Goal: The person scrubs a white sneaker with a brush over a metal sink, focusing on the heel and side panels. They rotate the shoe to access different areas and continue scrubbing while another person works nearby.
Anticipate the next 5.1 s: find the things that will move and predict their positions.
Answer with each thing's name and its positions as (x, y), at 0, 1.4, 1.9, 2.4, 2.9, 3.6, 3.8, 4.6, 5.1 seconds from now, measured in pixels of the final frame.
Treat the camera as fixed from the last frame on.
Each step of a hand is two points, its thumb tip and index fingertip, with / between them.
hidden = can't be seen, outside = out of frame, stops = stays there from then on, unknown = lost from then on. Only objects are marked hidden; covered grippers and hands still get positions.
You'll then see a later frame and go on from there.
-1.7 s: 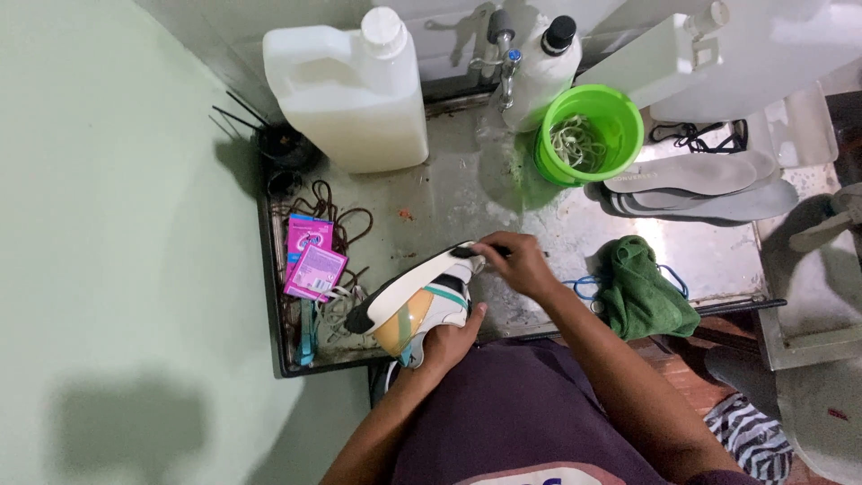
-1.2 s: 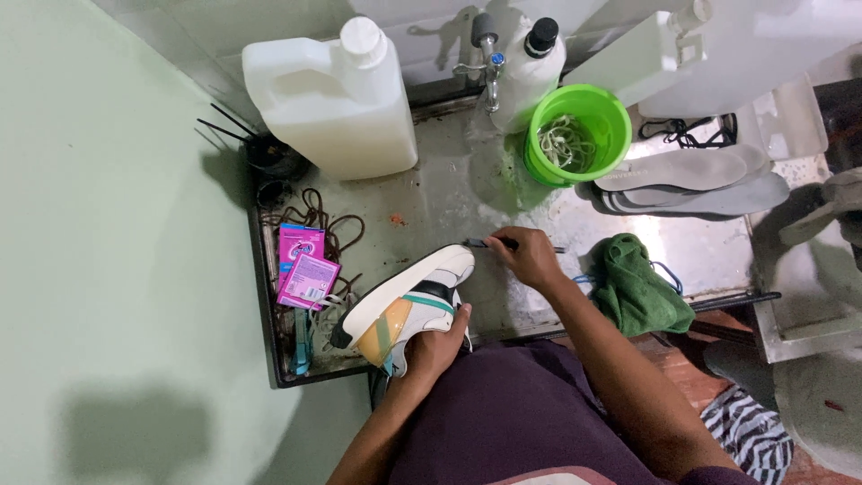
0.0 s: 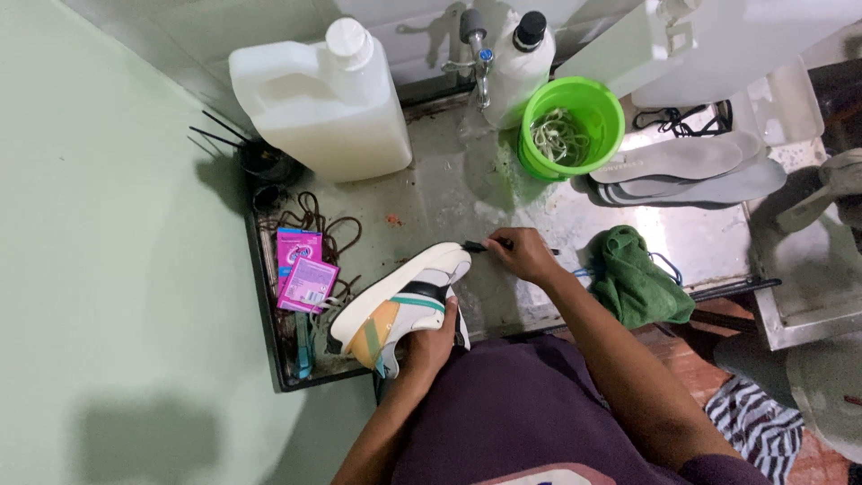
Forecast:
white sneaker with orange and teal trim: (400, 307) (393, 297) (396, 294) (397, 277) (397, 296) (414, 279) (406, 293) (378, 299) (464, 297)
small black brush: (504, 247) (502, 241) (506, 246) (502, 247) (519, 247) (516, 235) (505, 247) (522, 280) hidden
left hand: (456, 301)/(441, 296) (453, 291)/(439, 301) (454, 286)/(441, 316) (452, 264)/(440, 268) (448, 273)/(429, 258) (381, 279)/(393, 258) (371, 272)/(391, 234) (341, 294)/(355, 272) (417, 271)/(456, 260)
right hand: (485, 240)/(486, 242) (484, 235)/(486, 240) (486, 242)/(488, 244) (482, 237)/(479, 240) (502, 237)/(500, 240) (506, 228)/(506, 239) (488, 243)/(488, 242) (510, 283)/(512, 272) (506, 322)/(468, 262)

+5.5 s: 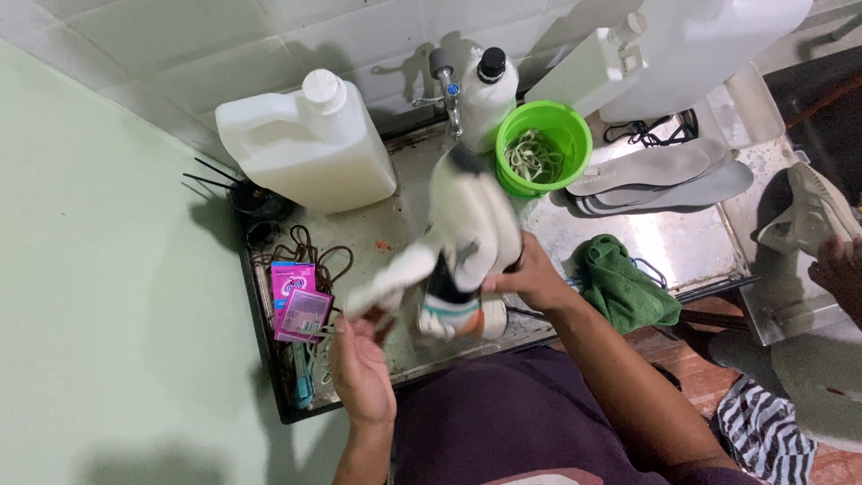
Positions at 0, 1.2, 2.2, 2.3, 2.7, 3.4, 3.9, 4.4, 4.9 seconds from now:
white sneaker with orange and teal trim: (467, 247) (478, 231) (527, 228) (524, 230) (507, 226) (424, 259) (432, 292) (405, 285) (409, 288)
small black brush: hidden hidden hidden hidden hidden hidden (515, 306) (489, 276) (472, 265)
left hand: (338, 327)/(360, 310) (446, 316)/(351, 278) (443, 336)/(377, 280) (443, 335)/(381, 280) (421, 327)/(377, 282) (438, 328)/(439, 324) (409, 314)/(415, 292) (370, 308)/(380, 284) (392, 313)/(400, 287)
right hand: (481, 288)/(471, 233) (462, 280)/(491, 242) (521, 269)/(512, 222) (519, 269)/(512, 223) (513, 256)/(502, 223) (465, 245)/(451, 226) (518, 315)/(520, 305) (493, 278)/(488, 276) (468, 267)/(458, 253)

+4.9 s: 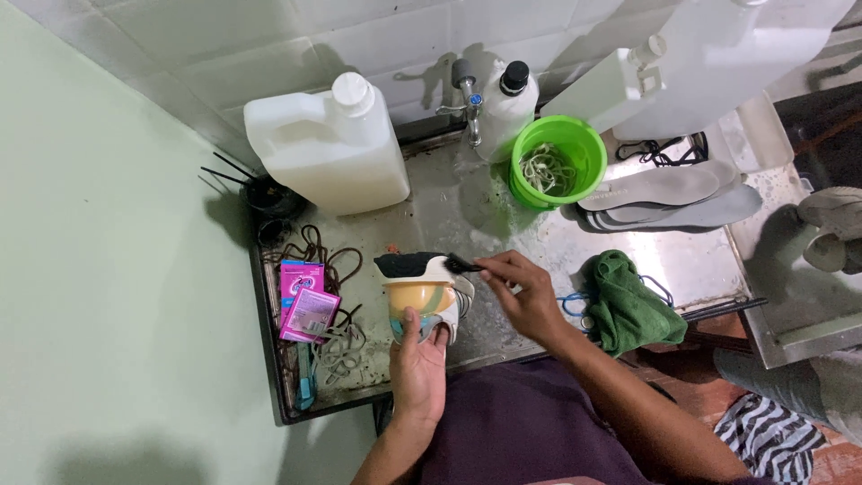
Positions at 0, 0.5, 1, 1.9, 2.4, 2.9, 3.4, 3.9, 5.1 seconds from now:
white sneaker with orange and teal trim: (423, 292) (400, 302) (404, 324) (421, 294) (406, 288) (409, 292) (398, 310) (400, 306) (409, 311)
small black brush: (488, 272) (487, 286) (455, 304) (487, 263) (464, 247) (459, 243) (479, 269) (459, 272) (484, 266)
left hand: (407, 316)/(413, 291) (378, 327)/(386, 302) (396, 361)/(403, 329) (404, 322)/(405, 302) (395, 316)/(399, 298) (402, 320)/(403, 304) (381, 341)/(381, 319) (392, 336)/(392, 314) (400, 342)/(397, 320)
right hand: (483, 274)/(474, 260) (476, 281)/(472, 284) (445, 295)/(452, 306) (470, 253)/(473, 270) (442, 233)/(447, 240) (418, 231)/(429, 234) (453, 252)/(459, 256) (436, 254)/(438, 261) (455, 249)/(457, 251)

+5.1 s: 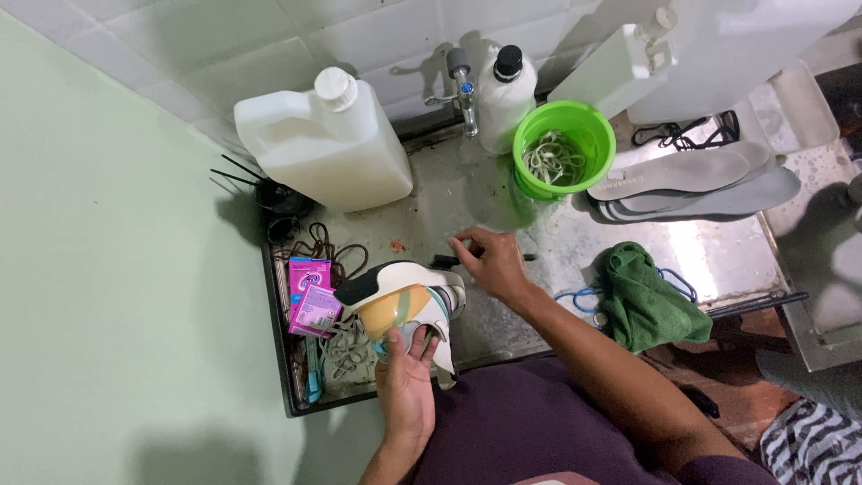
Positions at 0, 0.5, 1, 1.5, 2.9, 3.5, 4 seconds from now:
small black brush: (482, 259) (456, 263) (484, 267) (456, 260) (469, 260) (470, 264) (459, 257)
right hand: (452, 242)/(455, 244) (434, 250)/(434, 253) (454, 252)/(455, 250) (436, 245)/(438, 247) (443, 244)/(445, 240) (441, 247)/(442, 242) (442, 239)/(441, 238)

